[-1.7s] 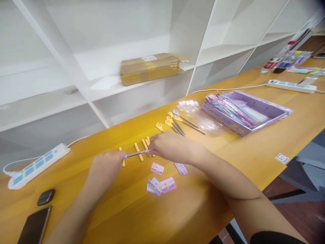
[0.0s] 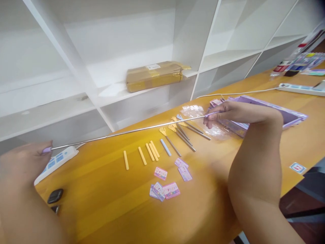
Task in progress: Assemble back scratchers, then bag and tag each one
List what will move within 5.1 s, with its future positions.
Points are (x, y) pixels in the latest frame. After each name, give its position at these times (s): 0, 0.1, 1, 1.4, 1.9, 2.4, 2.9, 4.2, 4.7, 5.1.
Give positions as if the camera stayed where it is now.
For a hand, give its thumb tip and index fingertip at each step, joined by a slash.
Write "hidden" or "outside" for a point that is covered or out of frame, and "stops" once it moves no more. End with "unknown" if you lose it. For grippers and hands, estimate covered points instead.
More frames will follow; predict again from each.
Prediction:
purple telescopic back scratcher: (129, 130) (130, 130) (130, 122) (123, 141) (122, 149) (125, 150) (134, 150) (139, 158) (141, 156) (143, 155)
right hand: (206, 118)/(211, 127) (205, 114)/(209, 123) (202, 90)/(193, 88) (159, 121)/(151, 120) (142, 140)/(139, 141) (141, 142)/(141, 144) (149, 142)/(149, 138) (209, 127)/(220, 124) (218, 128)/(222, 128) (217, 129)/(227, 127)

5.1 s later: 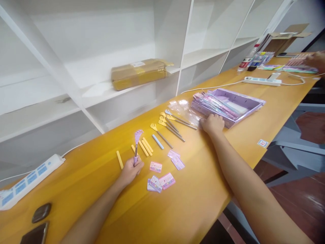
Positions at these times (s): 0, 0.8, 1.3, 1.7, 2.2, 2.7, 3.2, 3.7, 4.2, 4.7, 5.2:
purple telescopic back scratcher: (136, 152) (140, 146) (144, 148) (163, 144) (152, 161) (153, 160) (155, 155) (155, 155) (155, 155) (153, 158) (148, 154)
clear plastic sleeve bag: (190, 115) (123, 142) (125, 142) (120, 147) (105, 147) (108, 146) (110, 149) (108, 149) (112, 151) stops
left hand: (145, 163)/(135, 166) (141, 166)/(137, 161) (148, 167)/(148, 169) (141, 159)/(140, 163) (129, 151)/(129, 156) (133, 152)/(133, 154) (131, 151)/(133, 153) (131, 151)/(136, 152) (133, 152)/(137, 151) (139, 157)/(143, 156) (130, 150)/(133, 152)
right hand: (201, 119)/(209, 117) (134, 161)/(124, 156) (141, 152)/(142, 154) (161, 140)/(157, 149) (154, 163)/(150, 163) (154, 161)/(152, 163) (157, 157)/(155, 158) (157, 157)/(155, 158) (157, 156)/(156, 159) (155, 159)/(153, 161) (156, 157)/(158, 160)

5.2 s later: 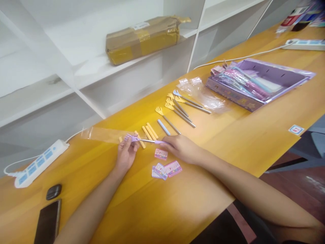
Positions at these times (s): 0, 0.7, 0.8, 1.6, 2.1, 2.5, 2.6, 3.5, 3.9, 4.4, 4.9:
purple telescopic back scratcher: (151, 142) (138, 140) (137, 141) (136, 144) (128, 144) (132, 137) (134, 137) (139, 139) (141, 138) (140, 140) (139, 140)
clear plastic sleeve bag: (111, 136) (107, 136) (107, 135) (132, 141) (125, 142) (130, 137) (133, 137) (137, 136) (139, 135) (137, 138) (136, 137)
left hand: (132, 138)/(135, 140) (126, 137)/(138, 138) (126, 137)/(140, 139) (155, 158)/(155, 166) (149, 152)/(154, 154) (146, 149)/(149, 152) (147, 149)/(149, 154) (152, 161)/(154, 149) (156, 164)/(155, 150) (155, 160)/(156, 152) (154, 159)/(154, 151)
right hand: (161, 145)/(163, 148) (162, 144)/(162, 146) (161, 146)/(161, 148) (155, 169)/(155, 156) (158, 158)/(154, 151) (158, 164)/(153, 158) (159, 162)/(155, 160) (158, 158)/(158, 157) (158, 158)/(158, 157) (160, 156)/(157, 153) (156, 161)/(155, 148)

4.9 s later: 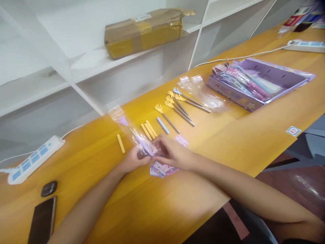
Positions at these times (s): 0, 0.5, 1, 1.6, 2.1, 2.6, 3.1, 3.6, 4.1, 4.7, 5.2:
purple telescopic back scratcher: (137, 138) (136, 139) (136, 140) (134, 145) (136, 143) (166, 152) (158, 185) (158, 192) (159, 197) (159, 198) (162, 197)
clear plastic sleeve bag: (135, 135) (133, 137) (133, 137) (130, 142) (133, 141) (165, 152) (158, 187) (157, 192) (158, 196) (158, 196) (161, 196)
purple paper tag: (185, 147) (185, 147) (185, 147) (185, 147) (185, 147) (185, 147) (185, 147) (185, 147) (180, 146) (178, 148) (170, 144)
left hand: (152, 158)/(153, 149) (157, 163)/(157, 154) (158, 161)/(159, 156) (157, 162)/(160, 158) (157, 162)/(159, 160) (165, 182)/(160, 184) (145, 145)/(145, 139) (146, 143)/(149, 139) (146, 143)/(148, 141) (146, 143)/(145, 138) (146, 146)/(151, 146)
right hand: (154, 160)/(153, 146) (154, 158)/(151, 146) (154, 156)/(160, 160) (155, 158)/(161, 163) (158, 155)/(165, 160) (158, 146)/(159, 151) (156, 186)/(158, 182) (179, 145)/(189, 142) (181, 153)/(183, 147) (177, 153)/(176, 147) (166, 142)/(165, 144)

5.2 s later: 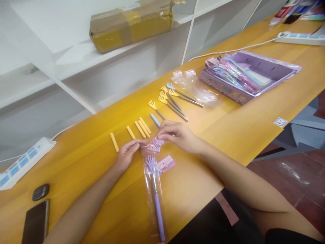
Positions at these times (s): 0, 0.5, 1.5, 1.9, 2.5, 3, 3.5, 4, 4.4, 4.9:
purple paper tag: (158, 142) (151, 141) (150, 147) (150, 149) (151, 149) (150, 146) (147, 146) (146, 147) stops
left hand: (139, 144)/(145, 144) (136, 145)/(146, 141) (135, 144)/(148, 139) (135, 145)/(147, 139) (136, 144)/(148, 139) (148, 152)/(149, 139) (149, 152)/(150, 145) (145, 149)/(147, 145) stops
right hand: (158, 139)/(158, 141) (154, 137)/(147, 137) (154, 144)/(147, 143) (154, 146)/(148, 147) (154, 141)/(150, 134) (154, 141)/(149, 138) (152, 148)/(150, 147) (152, 152)/(148, 148) (153, 153)/(150, 151) (152, 153)/(151, 152)

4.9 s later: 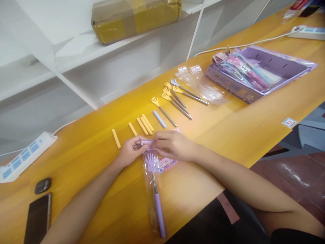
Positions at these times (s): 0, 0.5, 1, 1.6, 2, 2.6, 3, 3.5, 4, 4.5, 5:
purple telescopic back scratcher: (156, 193) (154, 182) (159, 173) (268, 38) (247, 73) (238, 72) (242, 66) (239, 72) (237, 71) (243, 68) (243, 68)
clear plastic sleeve bag: (156, 192) (154, 182) (157, 173) (266, 34) (244, 71) (236, 70) (240, 65) (237, 70) (236, 71) (241, 67) (241, 67)
purple paper tag: (147, 143) (142, 136) (134, 131) (251, 4) (228, 57) (217, 59) (219, 57) (218, 57) stops
left hand: (149, 146)/(148, 143) (141, 138)/(140, 136) (130, 133)/(131, 132) (134, 137)/(139, 134) (137, 138)/(141, 137) (138, 140)/(143, 139) (139, 140)/(144, 141) (143, 142)/(146, 146) (146, 145)/(148, 149) stops
right hand: (155, 151)/(153, 149) (152, 157)/(162, 161) (151, 165)/(154, 165) (265, 34)/(260, 43) (245, 71)/(251, 68) (241, 62)/(244, 63) (262, 42)/(277, 33) (232, 65)/(237, 64) (233, 66)/(238, 65) (190, 75)/(189, 76) (182, 90)/(183, 90)

